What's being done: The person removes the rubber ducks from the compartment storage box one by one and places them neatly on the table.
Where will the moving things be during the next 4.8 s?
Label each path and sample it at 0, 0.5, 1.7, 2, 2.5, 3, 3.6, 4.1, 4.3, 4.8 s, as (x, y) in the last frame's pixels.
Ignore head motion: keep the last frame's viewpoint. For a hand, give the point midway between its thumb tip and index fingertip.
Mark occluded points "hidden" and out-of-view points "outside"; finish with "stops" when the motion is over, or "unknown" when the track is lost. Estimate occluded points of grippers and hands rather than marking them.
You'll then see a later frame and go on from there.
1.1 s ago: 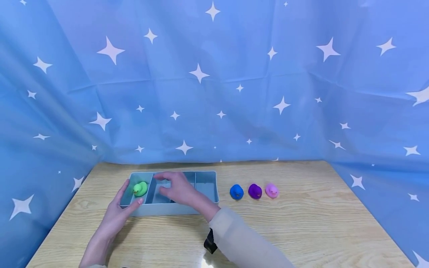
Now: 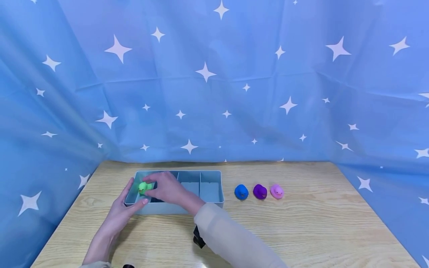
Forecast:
green rubber duck: (145, 188) (144, 186) (140, 192) (141, 193) (144, 182) (161, 184) (211, 182) (236, 177) (243, 175) (257, 174)
right hand: (147, 188) (143, 188) (142, 191) (143, 190) (146, 180) (166, 181) (215, 179) (242, 175) (250, 174) (265, 173)

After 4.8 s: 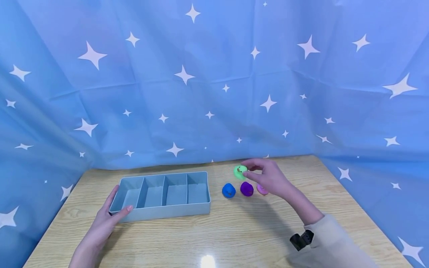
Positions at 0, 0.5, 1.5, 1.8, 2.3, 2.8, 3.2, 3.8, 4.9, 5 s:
green rubber duck: (241, 172) (255, 174) (269, 173) (270, 176) (270, 179) (271, 182) (270, 184) (275, 181) (280, 187) (280, 187)
right hand: (247, 170) (261, 172) (276, 172) (277, 174) (278, 178) (278, 181) (278, 182) (283, 180) (287, 187) (287, 187)

